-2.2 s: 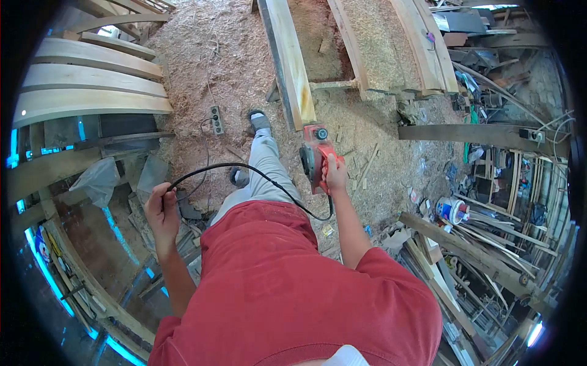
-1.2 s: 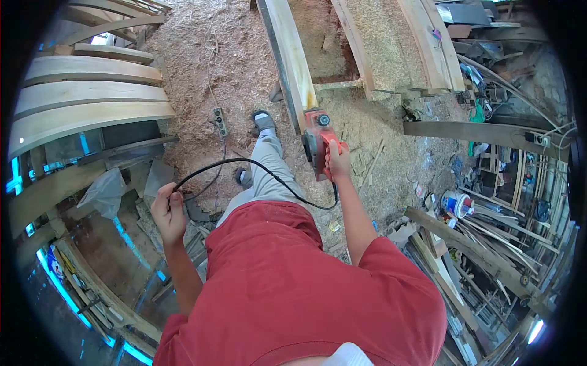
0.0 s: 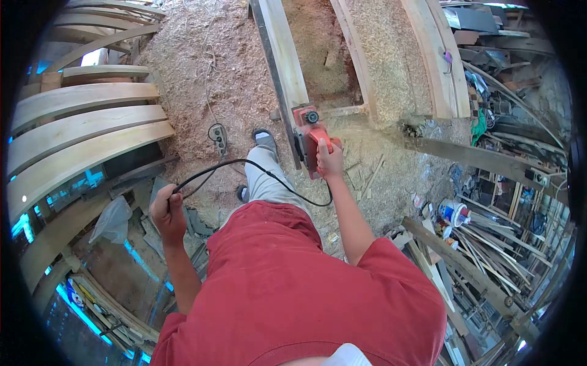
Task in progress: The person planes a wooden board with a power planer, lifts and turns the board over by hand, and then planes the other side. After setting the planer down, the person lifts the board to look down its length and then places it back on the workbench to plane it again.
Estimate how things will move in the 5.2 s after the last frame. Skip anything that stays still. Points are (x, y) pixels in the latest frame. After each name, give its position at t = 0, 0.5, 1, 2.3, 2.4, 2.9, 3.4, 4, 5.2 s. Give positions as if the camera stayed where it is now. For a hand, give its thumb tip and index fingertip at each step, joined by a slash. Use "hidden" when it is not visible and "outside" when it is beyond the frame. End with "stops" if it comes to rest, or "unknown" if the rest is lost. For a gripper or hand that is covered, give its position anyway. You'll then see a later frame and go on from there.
red electric planer: (312, 139) (304, 103) (299, 60) outside outside outside outside outside outside
black power cord: (249, 162) (247, 105) (240, 56) outside outside outside outside outside hidden
left hand: (175, 193)/(176, 187) (168, 135)/(169, 132) (154, 86)/(155, 88) outside outside outside outside unknown
right hand: (320, 140)/(319, 151) (312, 104)/(312, 117) (303, 56)/(302, 69) outside/(279, 5) outside/(278, 2) outside outside outside outside

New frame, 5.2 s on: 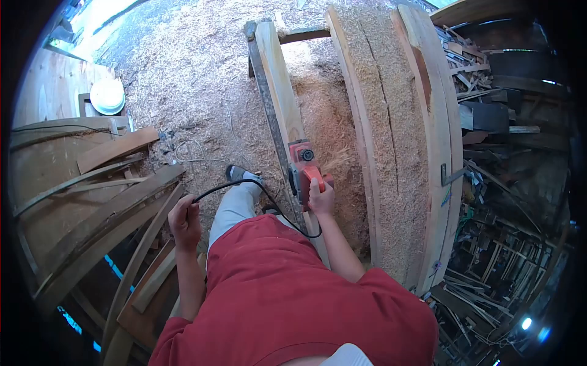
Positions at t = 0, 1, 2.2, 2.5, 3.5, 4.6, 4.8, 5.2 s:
red electric planer: (306, 174) (295, 119) (277, 54) (271, 38) (295, 5) (362, 273) (362, 300) (359, 337)
black power cord: (254, 181) (212, 15) outside outside hidden outside outside outside
left hand: (195, 202)/(195, 199) (161, 112)/(163, 110) (158, 32)/(159, 32) (159, 11)/(160, 12) (58, 107)/(62, 104) (188, 364)/(182, 359) outside outside
right hand: (314, 178)/(312, 187) (301, 110)/(300, 122) (279, 33)/(278, 45) (275, 15)/(274, 26) outside (384, 303)/(372, 299) (379, 326)/(369, 324) (369, 352)/(363, 352)

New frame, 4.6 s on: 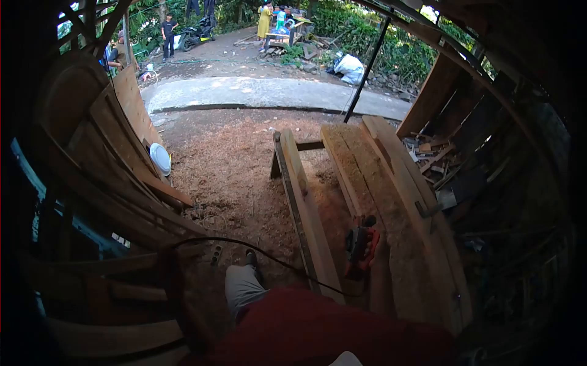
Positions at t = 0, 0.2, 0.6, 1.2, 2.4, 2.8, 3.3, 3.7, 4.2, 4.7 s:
red electric planer: (361, 249) (374, 291) outside outside (426, 356) stops
long pale wooden board: (311, 220) (311, 220) (311, 220) (311, 220) (311, 220) (366, 353) (368, 349) (373, 354) outside outside
black power cord: (252, 246) (274, 339) outside outside outside outside stops
left hand: (172, 250)/(171, 243) (190, 315)/(189, 308) outside outside outside outside outside outside outside outside
right hand: (380, 228)/(369, 234) (393, 271)/(383, 278) outside outside (435, 359)/(437, 356) outside outside outside outside outside

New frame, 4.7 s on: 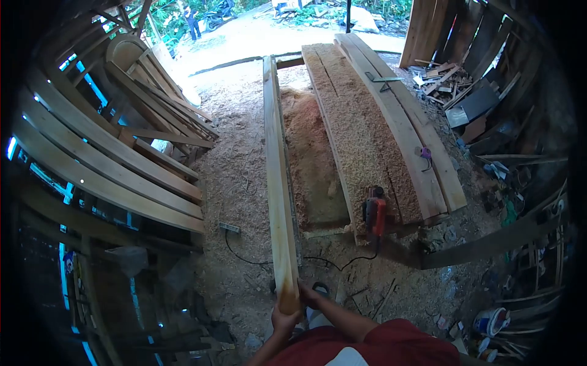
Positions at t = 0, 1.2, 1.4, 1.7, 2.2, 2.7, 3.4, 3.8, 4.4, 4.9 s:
long pale wooden board: (277, 169) (262, 114) (259, 112) (257, 111) (262, 125) (266, 146) (274, 188) (270, 202) (270, 172) (279, 140)
left hand: (301, 311)/(286, 299) (121, 323)/(139, 251) (114, 301)/(137, 235) (125, 250)/(149, 202) (176, 255)/(194, 220) (261, 245)/(252, 222) (281, 326)/(262, 295) (265, 346)/(251, 320) (265, 296)/(256, 272) (281, 219)/(274, 203)
right hand: (298, 278)/(286, 283) (191, 245)/(173, 262) (186, 228)/(164, 246) (187, 204)/(166, 219) (227, 211)/(203, 223) (273, 249)/(254, 250) (290, 316)/(274, 313) (284, 335)/(274, 332) (291, 287)/(282, 289) (309, 217)/(301, 225)

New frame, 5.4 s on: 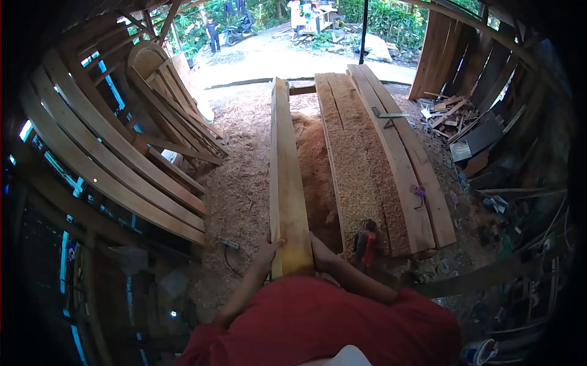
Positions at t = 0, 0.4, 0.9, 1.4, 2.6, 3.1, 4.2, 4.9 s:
long pale wooden board: (287, 169) (290, 171) (271, 203) (251, 251) (279, 252) (279, 243) (261, 230) (237, 219)
left hand: (284, 241)/(280, 226) (291, 251)/(290, 236) (273, 290)/(276, 275) (255, 334)/(251, 314) (278, 336)/(284, 326) (277, 327)/(281, 322) (234, 320)/(236, 318) (187, 269)/(192, 268)
right hand: (308, 229)/(290, 235) (310, 218)/(297, 228) (295, 259)/(293, 272) (282, 304)/(275, 304) (302, 316)/(301, 319) (295, 314)/(300, 316) (277, 315)/(287, 312) (233, 268)/(240, 265)

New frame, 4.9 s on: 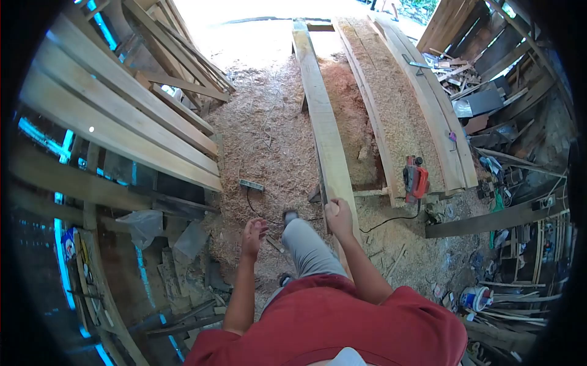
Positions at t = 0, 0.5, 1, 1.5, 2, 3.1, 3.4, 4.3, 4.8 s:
long pale wooden board: (328, 146) (320, 72) (304, 44) (308, 38) (310, 39) (311, 37) (309, 33) (304, 20) (304, 25)
left hand: (258, 221)/(261, 218) (258, 98)/(260, 100) (254, 42)/(255, 44) (288, 27)/(295, 23) (303, 33)/(308, 33) (301, 33)/(313, 33) (298, 30)/(312, 29) (296, 18)/(307, 17) (287, 16)/(289, 12)
right hand: (328, 206)/(333, 201) (322, 94)/(328, 90) (299, 39)/(307, 35) (299, 34)/(310, 31) (300, 39)/(313, 35) (303, 40)/(317, 38) (302, 39)/(314, 37) (299, 25)/(310, 23) (299, 26)/(311, 22)

